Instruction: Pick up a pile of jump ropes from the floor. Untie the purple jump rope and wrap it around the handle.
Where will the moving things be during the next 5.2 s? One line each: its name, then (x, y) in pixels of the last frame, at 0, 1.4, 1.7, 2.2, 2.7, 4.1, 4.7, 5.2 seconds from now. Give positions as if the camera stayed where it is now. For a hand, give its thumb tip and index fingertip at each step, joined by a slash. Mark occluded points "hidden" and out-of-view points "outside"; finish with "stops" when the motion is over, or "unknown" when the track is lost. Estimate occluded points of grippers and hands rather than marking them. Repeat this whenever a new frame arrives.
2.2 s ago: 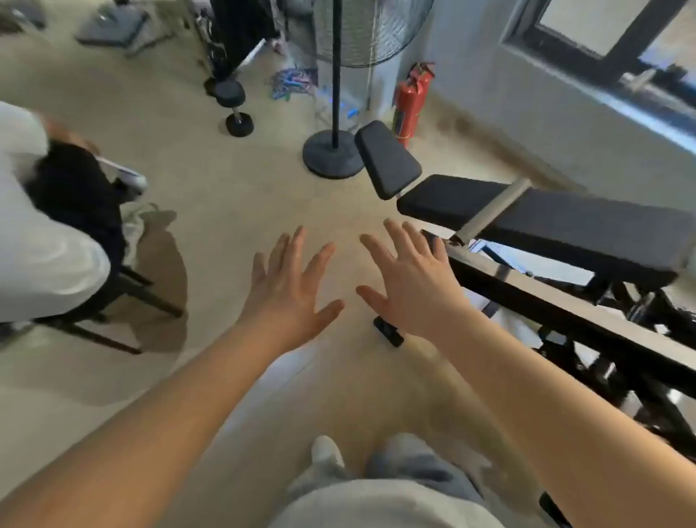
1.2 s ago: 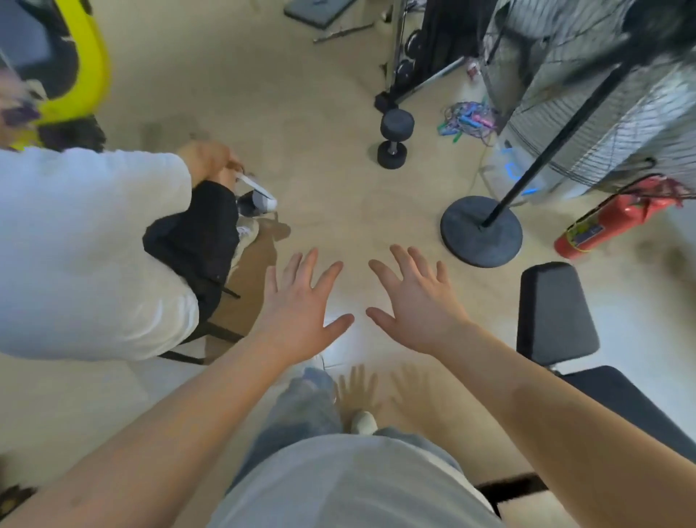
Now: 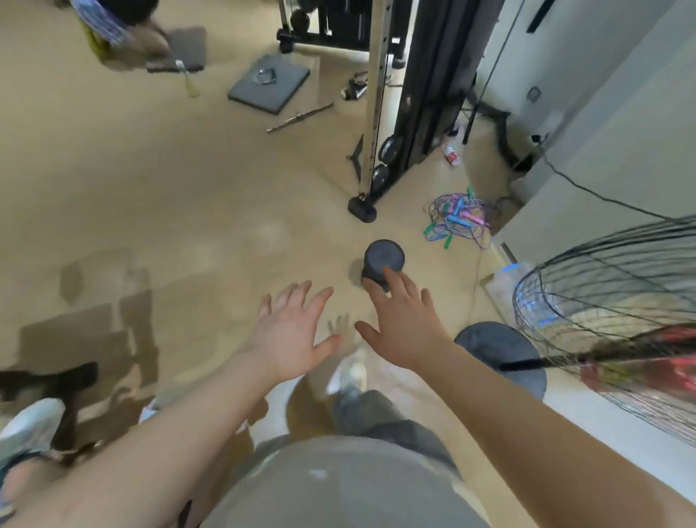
tangled pile of colorful jump ropes: (456, 218) (456, 218) (456, 218) (456, 218) (456, 218) (440, 236) (449, 221) (447, 219)
purple jump rope with pink handles: (468, 217) (468, 217) (468, 217) (468, 217) (468, 217) (454, 212) (462, 198) (459, 191)
left hand: (340, 330)/(328, 282) (440, 103)/(462, 84) (484, 98)/(498, 81) (517, 111)/(522, 99) (481, 171)/(487, 165) (455, 206)/(458, 207) (475, 181)/(482, 179) (484, 166)/(488, 167)
right hand: (358, 318)/(367, 274) (455, 112)/(488, 102) (497, 99)/(526, 89) (520, 120)/(536, 113) (483, 173)/(494, 170) (461, 209)/(460, 210) (481, 187)/(480, 181) (485, 172)/(487, 171)

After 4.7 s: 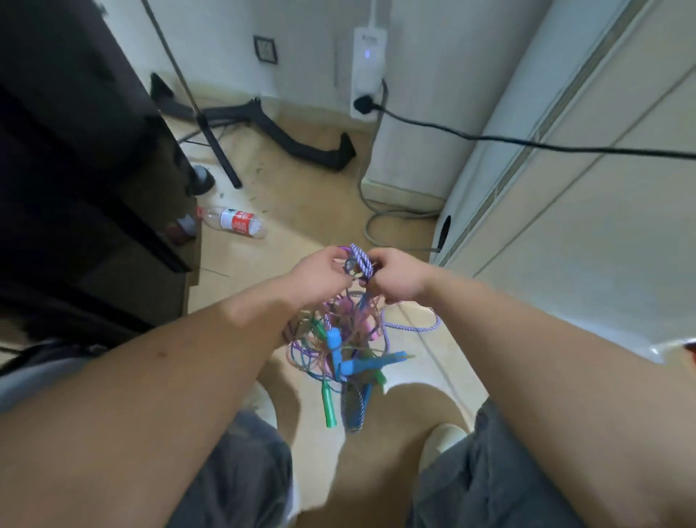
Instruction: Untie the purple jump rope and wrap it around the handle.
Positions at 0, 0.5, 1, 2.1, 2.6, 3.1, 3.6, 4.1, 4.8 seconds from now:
tangled pile of colorful jump ropes: (346, 343) (345, 357) (351, 356) stops
purple jump rope with pink handles: (346, 321) (343, 349) (349, 319) (355, 248) (383, 243) (348, 239) (356, 227) (327, 207) (333, 210)
left hand: (344, 280)/(349, 258) (358, 261)/(368, 254) (388, 234)/(383, 198) (348, 240)/(356, 233) (386, 239)/(388, 230) (353, 211)/(361, 209) (379, 233)/(372, 227) (358, 160)/(353, 145) (362, 157)/(362, 155)
right hand: (372, 286)/(359, 277) (374, 275)/(374, 265) (378, 174)/(370, 177) (362, 178)/(354, 190) (379, 188)/(375, 179) (395, 191)/(395, 187) (408, 161)/(401, 157) (384, 230)/(377, 237) (383, 230)/(369, 225)

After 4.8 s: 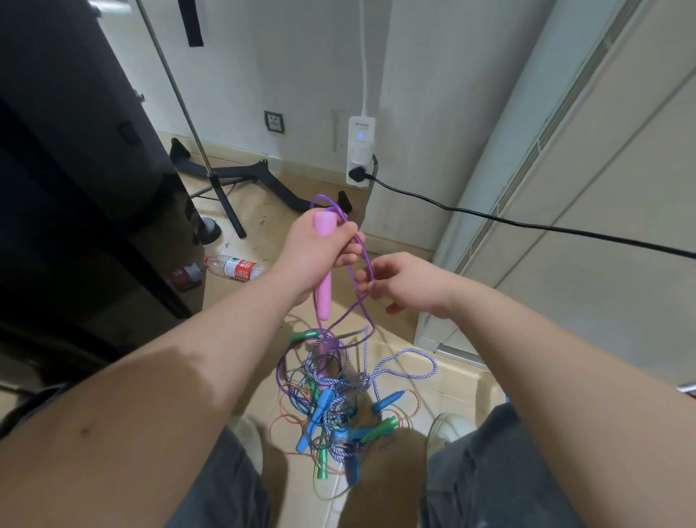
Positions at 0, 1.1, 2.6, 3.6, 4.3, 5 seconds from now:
purple jump rope with pink handles: (326, 267) (340, 290) (334, 284) (337, 282) (335, 298) (326, 303)
left hand: (350, 226)/(350, 226) (369, 290)/(364, 284) (364, 264)/(362, 267) (358, 267)/(365, 261) (353, 295)/(356, 292) (320, 220)/(331, 236)
right hand: (369, 286)/(357, 282) (371, 227)/(376, 248) (373, 223)/(378, 235) (371, 218)/(375, 233) (372, 229)/(365, 238) (363, 254)/(355, 263)

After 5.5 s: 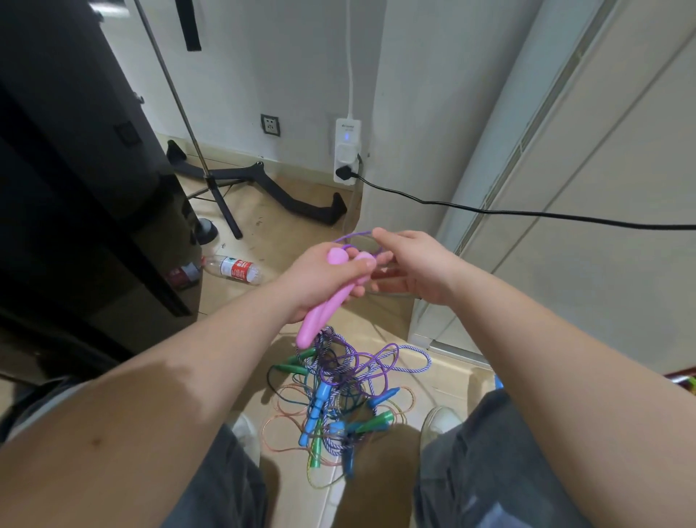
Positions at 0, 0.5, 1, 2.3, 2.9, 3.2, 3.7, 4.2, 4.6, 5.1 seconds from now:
purple jump rope with pink handles: (335, 292) (333, 268) (341, 256) (336, 282) (318, 308) (332, 258) (359, 325) (365, 237) (351, 320) (378, 225)
left hand: (374, 262)/(368, 267) (343, 217)/(344, 227) (339, 207)/(343, 215) (355, 302)/(336, 316) (344, 260)/(305, 287) (322, 272)/(320, 281) (364, 305)/(332, 305) (331, 260)/(322, 300) (357, 298)/(322, 297) (342, 262)/(330, 300)
right hand: (370, 230)/(365, 249) (328, 284)/(328, 306) (325, 267)/(324, 286) (375, 294)/(371, 287) (333, 319)/(342, 309) (342, 285)/(352, 284) (398, 321)/(388, 326) (377, 266)/(384, 267) (390, 315)/(380, 317) (390, 256)/(395, 256)

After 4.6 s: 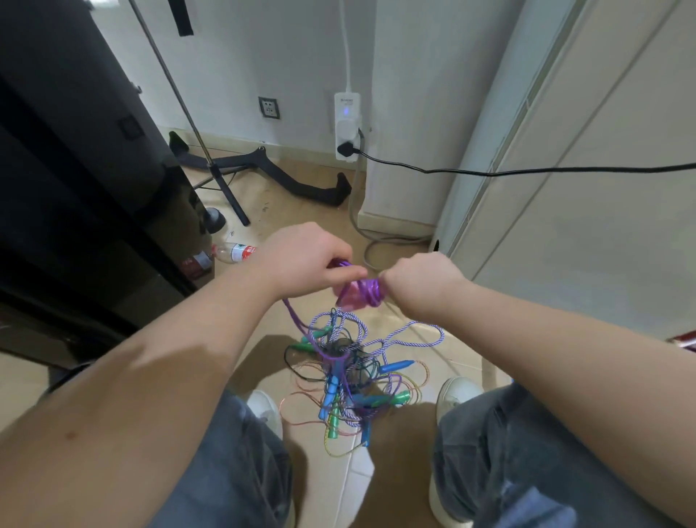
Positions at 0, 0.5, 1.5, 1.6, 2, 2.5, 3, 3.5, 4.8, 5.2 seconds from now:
purple jump rope with pink handles: (361, 292) (383, 195) (385, 211) (384, 232) (354, 299) (368, 215) (367, 308) (360, 226) (358, 242) (379, 218)
left hand: (365, 268)/(331, 270) (349, 234)/(339, 273) (376, 262)/(359, 297) (386, 271)/(364, 300) (373, 247)/(329, 271) (352, 240)/(349, 269) (384, 280)/(347, 273) (347, 242)/(345, 268) (348, 240)/(367, 235) (352, 240)/(372, 222)
right hand: (399, 285)/(390, 288) (397, 226)/(402, 226) (400, 236)/(409, 235) (407, 248)/(413, 249) (371, 298)/(382, 291) (375, 244)/(392, 250) (398, 304)/(398, 307) (371, 257)/(393, 263) (363, 278)/(393, 279) (386, 244)/(398, 249)

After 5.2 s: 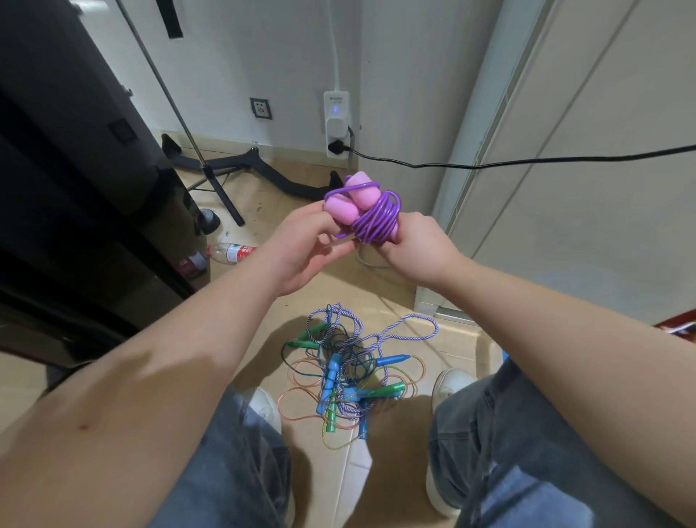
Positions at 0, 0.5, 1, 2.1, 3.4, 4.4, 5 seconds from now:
purple jump rope with pink handles: (367, 211) (352, 236) (362, 251) (354, 224) (358, 220) (361, 258) (361, 262)
left hand: (341, 233)/(360, 215) (366, 232)/(345, 214) (372, 269)/(368, 204) (356, 231)/(334, 183) (357, 212)/(364, 199) (353, 232)/(349, 240) (351, 241)/(358, 236)
right hand: (375, 237)/(387, 241) (373, 272)/(374, 256) (367, 223)/(364, 245) (380, 212)/(367, 200) (367, 215)/(374, 195) (360, 246)/(353, 219) (371, 243)/(359, 218)

